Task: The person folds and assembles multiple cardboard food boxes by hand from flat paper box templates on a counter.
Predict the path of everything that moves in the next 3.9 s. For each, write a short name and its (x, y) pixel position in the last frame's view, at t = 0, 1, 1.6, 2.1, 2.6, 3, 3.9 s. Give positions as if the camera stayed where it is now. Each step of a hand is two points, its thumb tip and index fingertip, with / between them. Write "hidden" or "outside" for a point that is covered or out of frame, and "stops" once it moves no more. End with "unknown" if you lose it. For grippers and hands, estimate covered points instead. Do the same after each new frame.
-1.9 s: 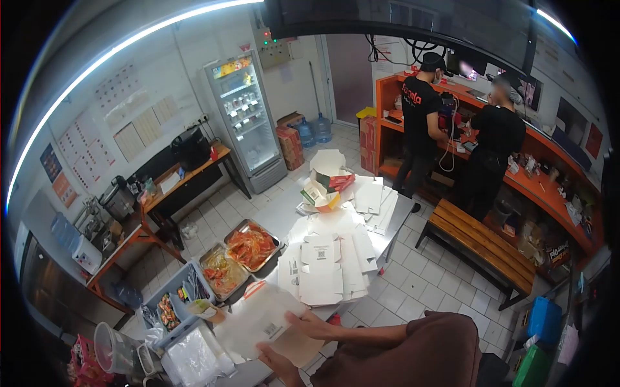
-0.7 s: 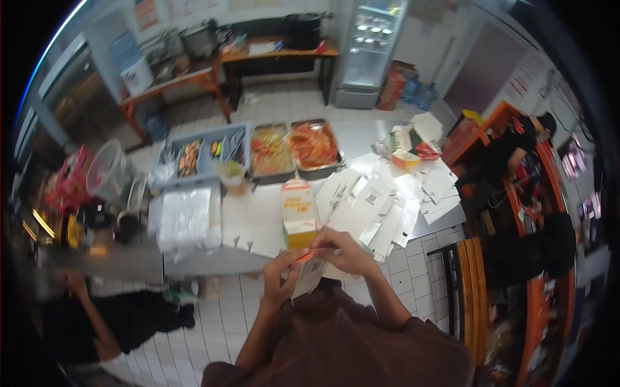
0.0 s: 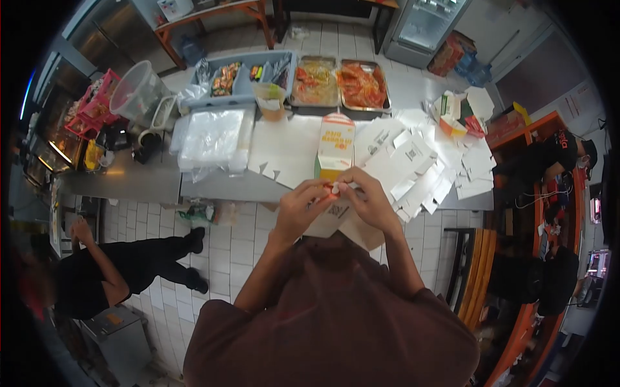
printed cardboard food box: (332, 213) (323, 171) (347, 155) (348, 153) (335, 172) (337, 229) (340, 214)
left hand: (333, 200)/(327, 192) (299, 168)/(297, 165) (330, 177)/(329, 163) (335, 166)/(334, 156) (320, 169)/(304, 143) (297, 203)/(313, 183) (316, 208)/(320, 190)
right hand: (341, 187)/(341, 185) (328, 186)/(334, 172) (338, 175)/(341, 164) (332, 189)/(335, 159) (323, 205)/(317, 173) (364, 206)/(343, 173) (355, 204)/(350, 191)

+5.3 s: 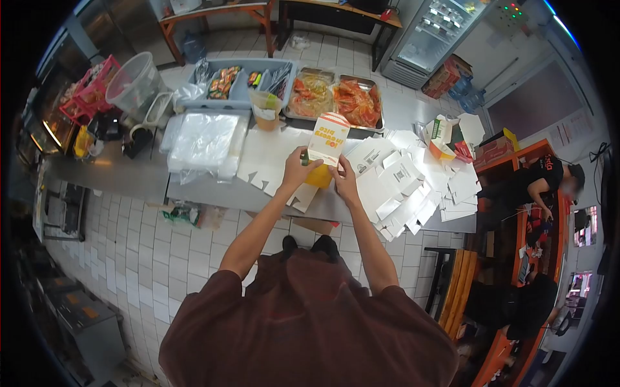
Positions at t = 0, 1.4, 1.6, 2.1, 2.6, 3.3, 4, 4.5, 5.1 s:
printed cardboard food box: (327, 141) (319, 116) (312, 107) (286, 156) (287, 151) (286, 160) stops
printed food box with yellow base: (319, 175) (320, 155) (312, 156) (290, 183) (291, 189) (287, 192) stops
printed cardboard food box: (389, 186) (389, 186) (389, 186) (389, 186) (390, 186) (358, 219) (399, 273) (441, 319) (460, 342)
left hand: (322, 163)/(309, 150) (312, 139)/(304, 128) (308, 134)/(292, 119) (287, 171)/(275, 149) (299, 172)/(296, 158) (344, 223)/(347, 218) (384, 274)/(382, 266) (422, 311)/(418, 308) (445, 323)/(457, 312)
right hand: (330, 166)/(339, 153) (320, 139)/(347, 119) (317, 139)/(338, 118) (326, 190)/(343, 171) (373, 199)/(377, 192) (361, 224)/(364, 210) (399, 250)/(396, 248) (430, 310)/(428, 305) (445, 325)/(449, 321)

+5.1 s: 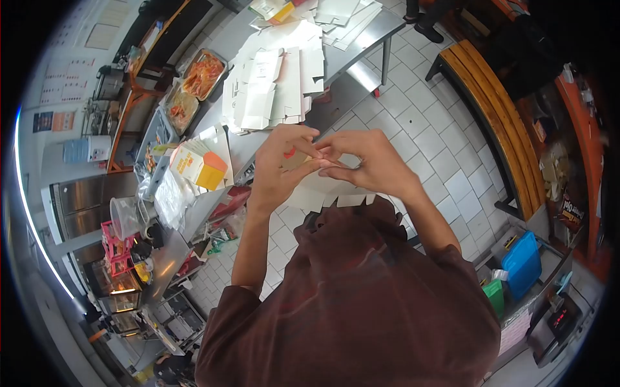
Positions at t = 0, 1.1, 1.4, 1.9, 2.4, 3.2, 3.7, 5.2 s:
printed cardboard food box: (320, 182) (200, 202) (182, 228) (172, 239) (177, 237) (153, 209) (207, 221) (241, 164)
left hand: (324, 162)/(313, 136) (236, 176)/(238, 173) (214, 196)/(221, 195) (198, 202)/(203, 201) (208, 205)/(209, 199) (185, 189)/(176, 180) (252, 178)/(248, 175) (255, 154)/(249, 147)
right hand: (331, 164)/(325, 155) (257, 166)/(249, 163) (229, 183)/(222, 182) (215, 197)/(209, 202) (221, 199)/(219, 194) (215, 167)/(211, 155) (259, 174)/(238, 164) (272, 154)/(269, 141)

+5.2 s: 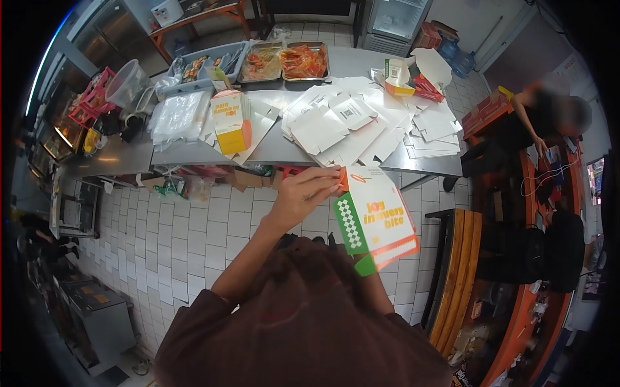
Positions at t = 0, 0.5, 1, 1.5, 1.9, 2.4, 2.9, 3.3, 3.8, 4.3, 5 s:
printed cardboard food box: (376, 219) (380, 222) (337, 193) (317, 173) (293, 168) (291, 188) (307, 194) (330, 205) (317, 195) (286, 170) (220, 173)
left hand: (334, 190)/(336, 182) (328, 191)/(334, 183) (323, 183)/(314, 170) (306, 167)/(297, 159) (312, 168)/(307, 171) (313, 195)/(304, 176) (325, 203)/(315, 184) (328, 202)/(323, 178) (289, 172)/(290, 168) (250, 166)/(257, 165) (210, 150)/(213, 139)
right hand: (340, 201)/(346, 189) (344, 209)/(350, 197) (320, 203)/(324, 190) (345, 186)/(370, 158) (320, 192)/(322, 184) (336, 184)/(337, 180) (336, 192)/(346, 184) (336, 202)/(342, 178) (341, 184)/(346, 174) (306, 155)/(313, 143) (230, 141)/(233, 136)

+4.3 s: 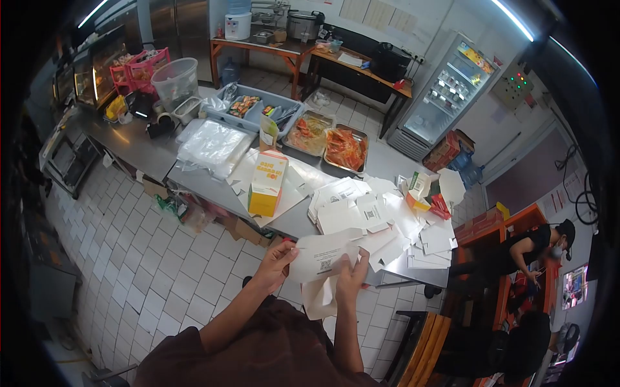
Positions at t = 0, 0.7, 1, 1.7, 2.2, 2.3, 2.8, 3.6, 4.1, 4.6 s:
printed cardboard food box: (325, 263) (268, 247) (253, 235) (238, 221) (237, 224) (238, 223) (233, 220) (244, 199) (262, 189) (266, 182)
left hand: (295, 250)/(301, 250) (267, 222)/(272, 212) (252, 214)/(254, 208) (243, 209)/(241, 199) (238, 214)/(232, 207) (237, 213)/(231, 207) (237, 208)/(235, 202) (225, 185)/(222, 184) (236, 212)/(239, 197) (245, 195)/(248, 181)
right hand: (345, 256)/(353, 246) (285, 219)/(288, 215) (272, 211)/(273, 209) (246, 206)/(250, 202) (248, 207)/(258, 193) (249, 206)/(260, 196) (241, 208)/(250, 197) (260, 195)/(267, 193) (255, 198)/(260, 191) (250, 202)/(253, 187)

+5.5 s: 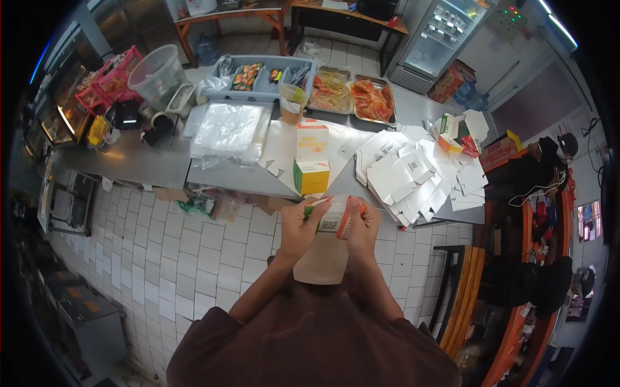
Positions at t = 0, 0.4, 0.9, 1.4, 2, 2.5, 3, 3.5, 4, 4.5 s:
printed cardboard food box: (326, 232) (324, 238) (337, 204) (326, 177) (310, 142) (306, 137) (313, 134) stops
flat white box template: (401, 173) (401, 173) (401, 173) (401, 173) (401, 173) (401, 173) (402, 172) (401, 172) (401, 179) (341, 218)
left hand: (326, 201)/(327, 206) (321, 206)/(333, 209) (329, 239)/(323, 201) (316, 198)/(307, 176) (306, 154)/(295, 149) (308, 157)/(311, 137) (324, 164)/(325, 146) (354, 209)/(356, 198) (339, 231)/(339, 223) (330, 216)/(336, 205)
right hand: (353, 199)/(338, 199) (346, 201)/(324, 191) (349, 192)/(345, 192) (326, 203)/(339, 176) (310, 154)/(320, 158) (368, 174)/(381, 164) (380, 202)/(389, 186) (381, 191)/(391, 176) (423, 172)/(424, 173) (340, 212)/(348, 191)

